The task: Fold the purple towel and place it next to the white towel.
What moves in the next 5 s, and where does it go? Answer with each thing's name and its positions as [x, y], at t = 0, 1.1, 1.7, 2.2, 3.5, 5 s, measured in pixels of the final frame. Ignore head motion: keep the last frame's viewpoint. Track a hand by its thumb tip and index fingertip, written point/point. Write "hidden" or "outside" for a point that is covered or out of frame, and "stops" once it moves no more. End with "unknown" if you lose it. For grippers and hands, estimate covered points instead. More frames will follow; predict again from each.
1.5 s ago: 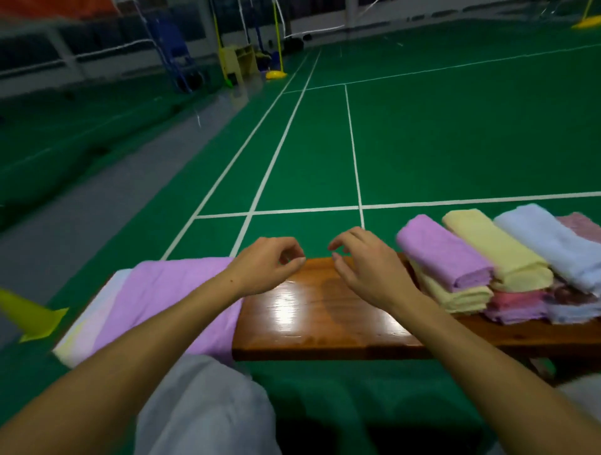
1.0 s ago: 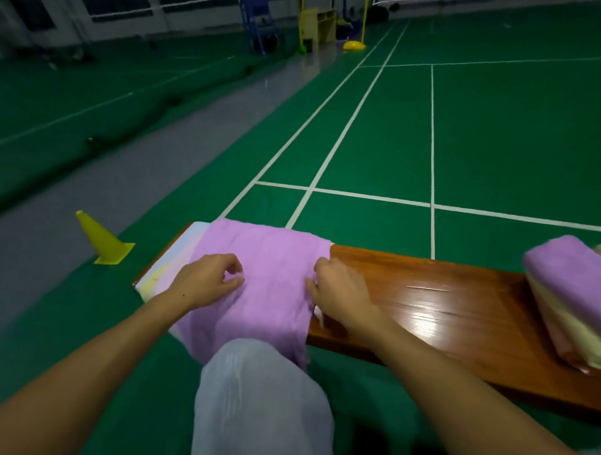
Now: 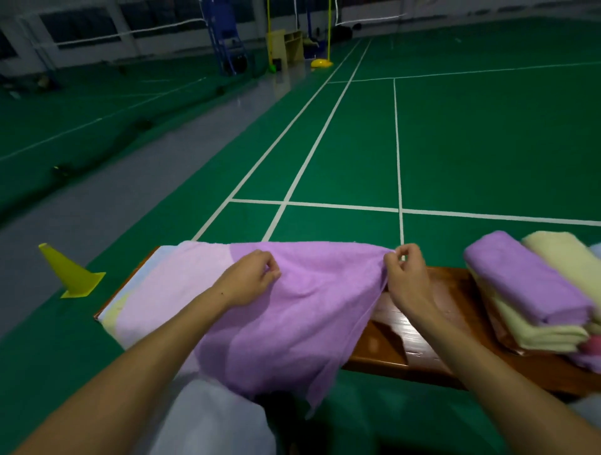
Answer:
purple towel: [296, 314] [383, 328] [386, 297] [388, 286] [417, 261] [369, 319]
left hand: [276, 270]/[273, 275] [350, 281]/[347, 271] [301, 193]/[294, 168] [286, 159]/[283, 161] [271, 146]/[275, 163] [349, 270]/[345, 269]
right hand: [389, 254]/[391, 258] [440, 280]/[431, 276] [497, 197]/[493, 175] [516, 165]/[511, 142] [541, 161]/[525, 186] [439, 306]/[450, 314]

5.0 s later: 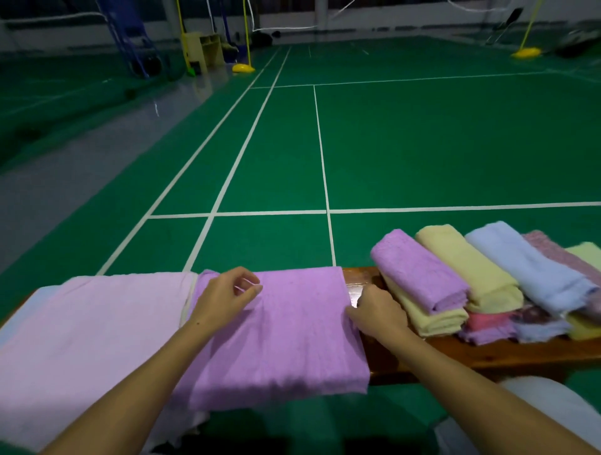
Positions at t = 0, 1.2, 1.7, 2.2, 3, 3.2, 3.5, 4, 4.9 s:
purple towel: [286, 336] [271, 343] [257, 340] [246, 338] [267, 286] [289, 243] [309, 223] [307, 311] [306, 331]
left hand: [262, 288]/[258, 287] [300, 302]/[300, 300] [287, 290]/[281, 287] [275, 285]/[268, 281] [268, 221]/[252, 222] [263, 181]/[246, 167] [260, 172]/[255, 167] [266, 209]/[258, 206] [276, 254]/[272, 246]
right hand: [353, 309]/[362, 315] [324, 335]/[323, 322] [326, 308]/[326, 312] [307, 288]/[304, 286] [327, 226]/[322, 216] [335, 190]/[328, 184] [341, 170]/[343, 172] [333, 196]/[339, 199] [329, 244]/[328, 239]

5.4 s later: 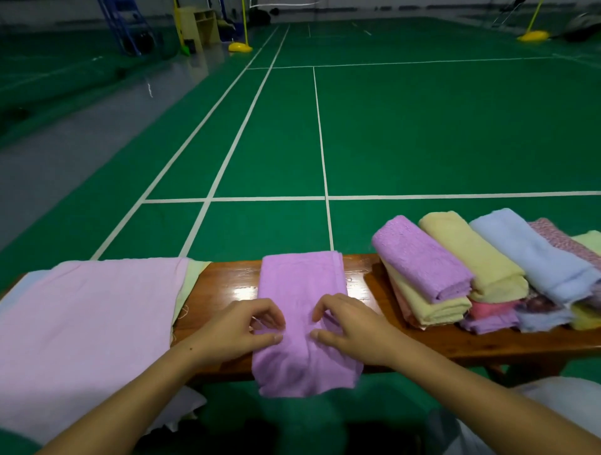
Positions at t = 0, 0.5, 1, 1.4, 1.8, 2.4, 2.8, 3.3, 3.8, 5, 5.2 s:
purple towel: [302, 319] [308, 309] [308, 305] [307, 292] [309, 306] [311, 306] [311, 291] [309, 289] [305, 289] [308, 281] [308, 278]
left hand: [282, 336]/[284, 324] [284, 350]/[291, 321] [284, 354]/[281, 341] [276, 334]/[273, 330] [274, 332]/[273, 333] [270, 286]/[272, 279] [274, 242]/[275, 260] [282, 245]/[273, 249] [300, 276]/[299, 262] [279, 319]/[284, 300] [273, 303]/[281, 289]
right hand: [311, 334]/[316, 319] [324, 345]/[318, 307] [335, 355]/[335, 335] [335, 334]/[338, 323] [338, 327]/[338, 325] [335, 292]/[335, 284] [337, 252]/[342, 266] [336, 251]/[344, 250] [306, 283]/[314, 259] [342, 310]/[331, 288] [334, 303]/[333, 289]

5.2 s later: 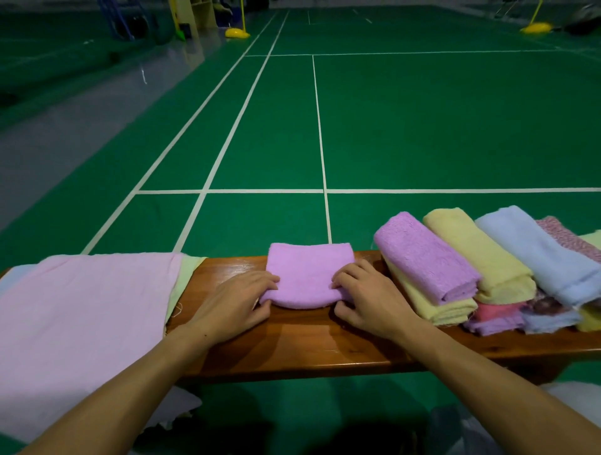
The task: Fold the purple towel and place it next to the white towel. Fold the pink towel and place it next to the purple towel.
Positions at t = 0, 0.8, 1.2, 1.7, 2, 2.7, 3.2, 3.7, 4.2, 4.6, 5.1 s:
purple towel: [308, 276] [303, 299] [300, 300] [297, 301] [298, 319] [297, 295] [412, 241] [560, 226] [565, 250] [553, 228] [553, 228]
left hand: [271, 301]/[279, 286] [269, 276]/[269, 278] [282, 277]/[282, 262] [282, 282]/[275, 265] [284, 282]/[268, 285] [283, 255]/[266, 257] [400, 200]/[377, 196] [561, 193]/[536, 174] [578, 241]/[569, 222] [548, 253]/[544, 234] [291, 265]/[290, 262]
right hand: [335, 302]/[334, 287] [333, 275]/[344, 284] [317, 277]/[319, 258] [319, 297]/[320, 277] [307, 312]/[326, 301] [320, 315]/[316, 260] [482, 258]/[478, 233] outside outside outside [336, 274]/[333, 270]

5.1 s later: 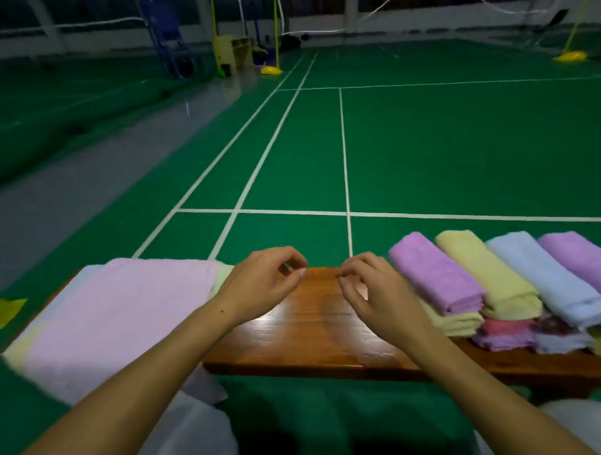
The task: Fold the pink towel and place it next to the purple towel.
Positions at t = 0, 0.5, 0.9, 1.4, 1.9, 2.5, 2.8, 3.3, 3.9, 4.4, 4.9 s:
pale pink towel: [122, 319] [122, 319] [121, 331] [151, 333] [299, 327] [293, 328] [288, 328] [287, 322] [282, 266] [286, 270] [275, 274]
left hand: [304, 269]/[305, 267] [118, 328]/[113, 316] [94, 332]/[89, 340] [132, 302]/[125, 311] [271, 315]/[263, 322] [246, 300]/[235, 291] [257, 292]/[255, 288] [222, 249]/[219, 234] [196, 198]/[185, 183] [188, 196]/[181, 180] [161, 185]/[162, 191]
right hand: [343, 279]/[340, 277] [183, 309]/[198, 317] [190, 312]/[199, 326] [236, 279]/[227, 277] [356, 288]/[350, 293] [350, 295]/[344, 287] [350, 289]/[344, 282] [376, 256]/[370, 243] [391, 193]/[392, 175] [392, 198]/[396, 179] [402, 196]/[414, 208]

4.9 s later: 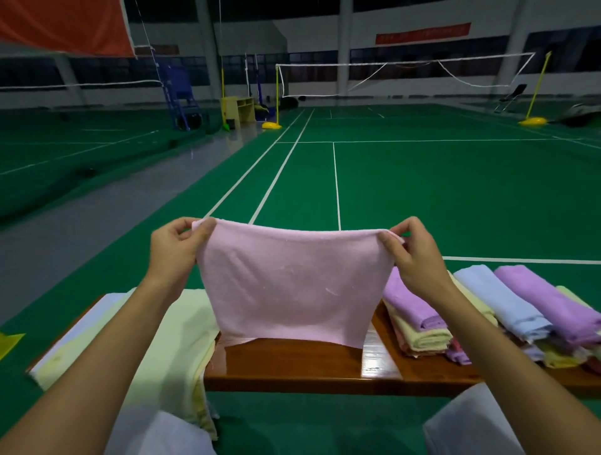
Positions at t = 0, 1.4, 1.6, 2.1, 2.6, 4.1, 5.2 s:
pale pink towel: [293, 283] [293, 342] [298, 341] [293, 344] [287, 342] [304, 289] [322, 322]
left hand: [213, 221]/[211, 225] [261, 280]/[260, 286] [287, 302]/[287, 309] [328, 327]/[344, 309] [317, 317]/[314, 316] [295, 243]/[281, 243] [298, 244]/[295, 250]
right hand: [382, 232]/[391, 240] [344, 309]/[351, 301] [354, 326]/[363, 333] [337, 341]/[332, 329] [324, 340]/[330, 330] [336, 248]/[334, 237] [339, 247]/[347, 259]

